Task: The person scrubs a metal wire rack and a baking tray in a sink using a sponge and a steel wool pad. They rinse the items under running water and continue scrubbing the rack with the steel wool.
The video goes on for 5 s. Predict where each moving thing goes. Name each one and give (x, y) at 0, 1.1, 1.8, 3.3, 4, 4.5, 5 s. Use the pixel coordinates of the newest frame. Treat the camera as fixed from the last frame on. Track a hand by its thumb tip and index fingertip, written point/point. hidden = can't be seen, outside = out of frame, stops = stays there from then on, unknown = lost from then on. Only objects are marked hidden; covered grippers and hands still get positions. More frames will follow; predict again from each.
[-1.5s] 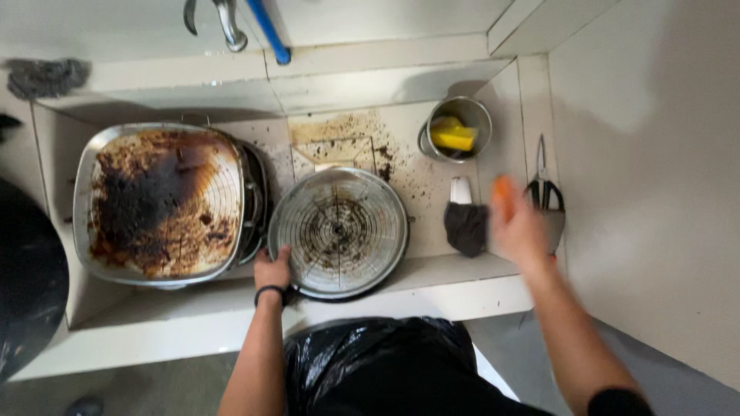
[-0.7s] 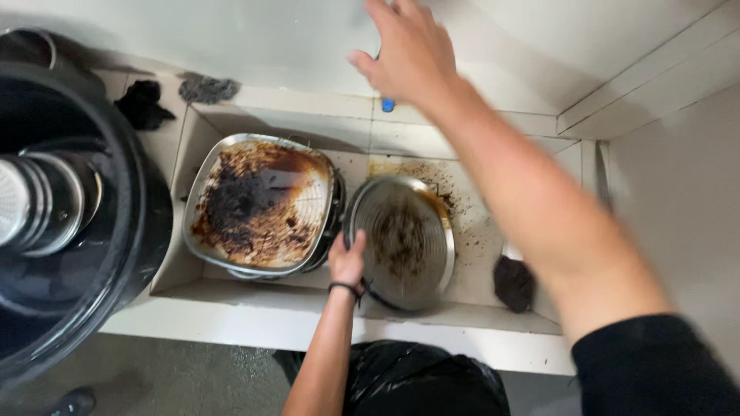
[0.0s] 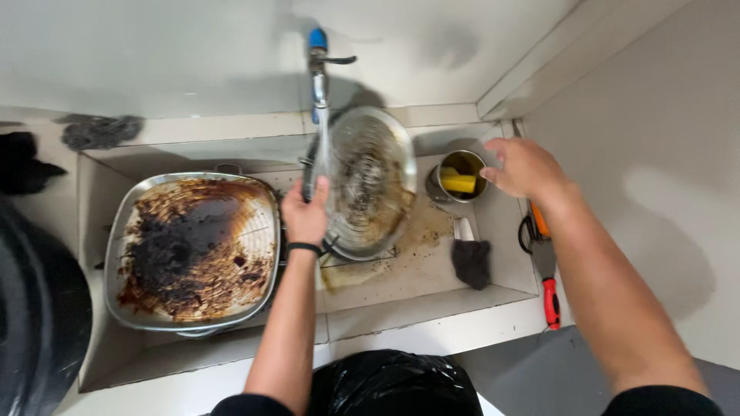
round metal pan with wire rack: (363, 183) (374, 259) (369, 282) stops
small steel cup with handle: (458, 179) (458, 179) (340, 181) (333, 184) (316, 195) (329, 186) (344, 185)
yellow sponge: (458, 180) (458, 180) (335, 201) (315, 198) (319, 207) (324, 201) (328, 200)
tall steel soap pot: hidden hidden hidden outside (250, 152) (242, 147) outside
left hand: (323, 180)/(321, 180) (321, 280)/(317, 289) (107, 366)/(42, 374) outside (294, 217)/(285, 219) (239, 201)/(250, 197) outside
right hand: (488, 174)/(490, 145) (474, 218)/(479, 192) (346, 230)/(357, 216) (315, 215)/(320, 204) (330, 233)/(338, 213) (343, 224)/(356, 211) (331, 215)/(339, 203)

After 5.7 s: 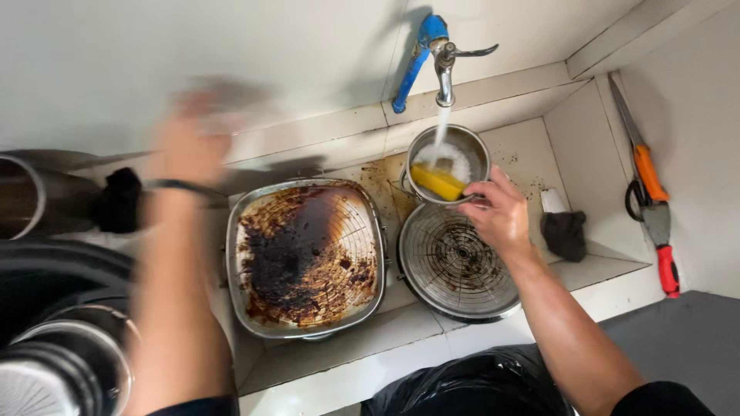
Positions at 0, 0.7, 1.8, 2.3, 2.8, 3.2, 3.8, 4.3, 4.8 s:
small steel cup with handle: (446, 164) (487, 191) (443, 172) (434, 176) (424, 188) (442, 181) (437, 190) stops
yellow sponge: (438, 183) (467, 205) (441, 182) (442, 186) (436, 196) (435, 195) stops
left hand: (227, 119)/(214, 90) (424, 129)/(419, 131) (423, 195)/(406, 176) (422, 195)/(396, 174) (412, 197)/(388, 171) (427, 200)/(403, 166) (422, 201)/(396, 169) stops
right hand: (458, 204)/(468, 192) (481, 222)/(487, 206) (604, 289)/(612, 263) (489, 163)/(480, 156) (413, 141)/(425, 138) (441, 196)/(421, 172) (437, 178)/(427, 160) (404, 101)/(407, 103) (466, 226)/(456, 210)

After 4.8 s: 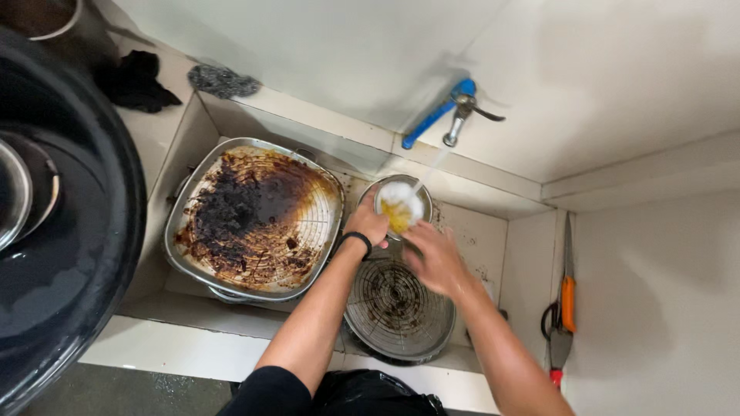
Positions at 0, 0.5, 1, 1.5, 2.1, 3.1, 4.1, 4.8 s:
small steel cup with handle: (398, 207) (412, 203) (416, 204) (441, 215) (513, 248) (506, 249) stops
yellow sponge: (397, 215) (402, 211) (401, 208) (418, 214) (491, 253) (424, 330) (505, 219) (505, 219)
metal faucet lever: (488, 114) (488, 114) (488, 114) (474, 118) (430, 116) hidden hidden hidden
left hand: (381, 217)/(374, 185) (393, 214)/(388, 183) (392, 213)/(388, 182) (464, 132)/(467, 95) (423, 196)/(429, 175) (404, 343)/(403, 328) (396, 368)/(394, 355) (212, 118)/(214, 98)
right hand: (406, 255)/(405, 239) (475, 348)/(485, 333) (415, 245)/(425, 225) (433, 252)/(445, 242) (509, 276)/(522, 262) (426, 336)/(425, 331) (455, 329)/(456, 320) (461, 388)/(467, 382)

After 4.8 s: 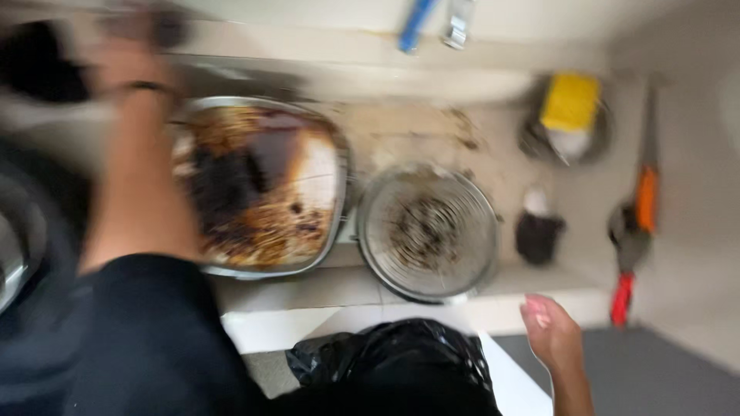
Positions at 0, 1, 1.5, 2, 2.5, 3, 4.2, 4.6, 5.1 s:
yellow sponge: (570, 103) (557, 134) (533, 139) (546, 129) (585, 132) (418, 284) (581, 130) stops
steel wool pad: (162, 25) (381, 328) (457, 346) (458, 363) (450, 378) (459, 360) (450, 223) (449, 208) (440, 242)
left hand: (173, 66)/(163, 38) (331, 335)/(333, 331) (381, 350)/(388, 344) (387, 365)/(395, 358) (385, 380)/(391, 376) (396, 362)/(403, 357) (468, 305)/(456, 301) (466, 302)/(455, 301) (466, 305)/(461, 304)
right hand: (525, 309)/(532, 300) (547, 151)/(555, 146) (536, 153)/(541, 142) (541, 149)/(546, 134) (570, 150)/(579, 131) (416, 295)/(406, 285) (448, 204)/(445, 203) (457, 201)/(453, 199) (454, 228)/(447, 225)

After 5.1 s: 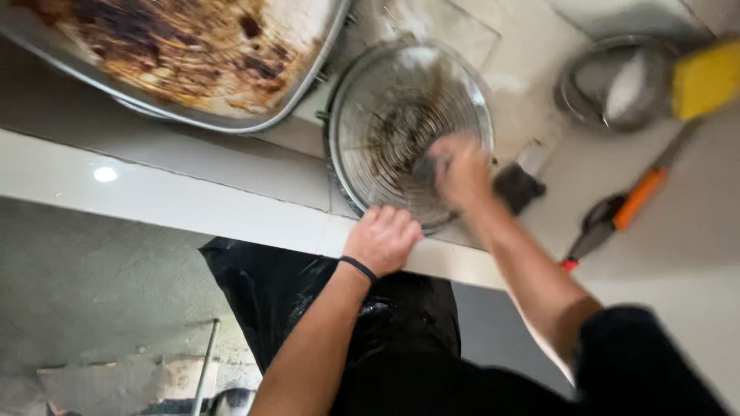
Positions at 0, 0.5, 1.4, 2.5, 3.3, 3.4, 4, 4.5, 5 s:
round metal pan with wire rack: (410, 136) (411, 159) (416, 151) (420, 161) (432, 174) (430, 167) (444, 163) (434, 161) (424, 167)
steel wool pad: (424, 170) (419, 219) (429, 169) (445, 174) (474, 220) (485, 130) (448, 145) (412, 159) (393, 212)
left hand: (418, 254)/(413, 251) (421, 249)/(411, 252) (438, 254)/(426, 249) (452, 257)/(435, 250) (454, 255)/(436, 246) (454, 260)/(436, 252) (460, 259)/(450, 209) (451, 259)/(441, 242) (443, 259)/(445, 246)
right hand: (443, 162)/(438, 154) (428, 203)/(424, 193) (439, 155)/(441, 152) (457, 161)/(456, 152) (489, 204)/(482, 200) (486, 124)/(495, 131) (447, 242)/(440, 226) (405, 162)/(403, 155) (392, 201)/(386, 190)

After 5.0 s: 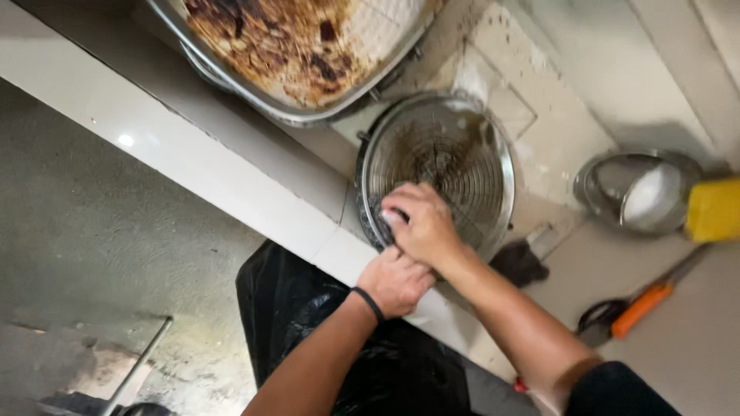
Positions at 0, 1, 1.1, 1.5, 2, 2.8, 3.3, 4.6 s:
round metal pan with wire rack: (436, 179) (439, 185) (439, 183) (435, 180) (439, 182) (439, 184) (435, 181) (437, 163)
steel wool pad: (391, 217) (432, 187) (435, 177) (466, 194) (461, 168) (454, 128) (404, 188) (428, 213)
left hand: (423, 279)/(429, 266) (432, 278)/(428, 262) (433, 278)/(430, 262) (432, 273)/(429, 258) (434, 272)/(427, 263) (433, 279)/(426, 270) (433, 277)/(429, 268) (437, 261)/(425, 256)
right hand: (393, 206)/(391, 194) (443, 196)/(443, 190) (444, 174)/(444, 170) (457, 213)/(462, 195) (403, 165)/(412, 148) (452, 138)/(454, 130) (420, 187)/(420, 181) (433, 210)/(435, 201)

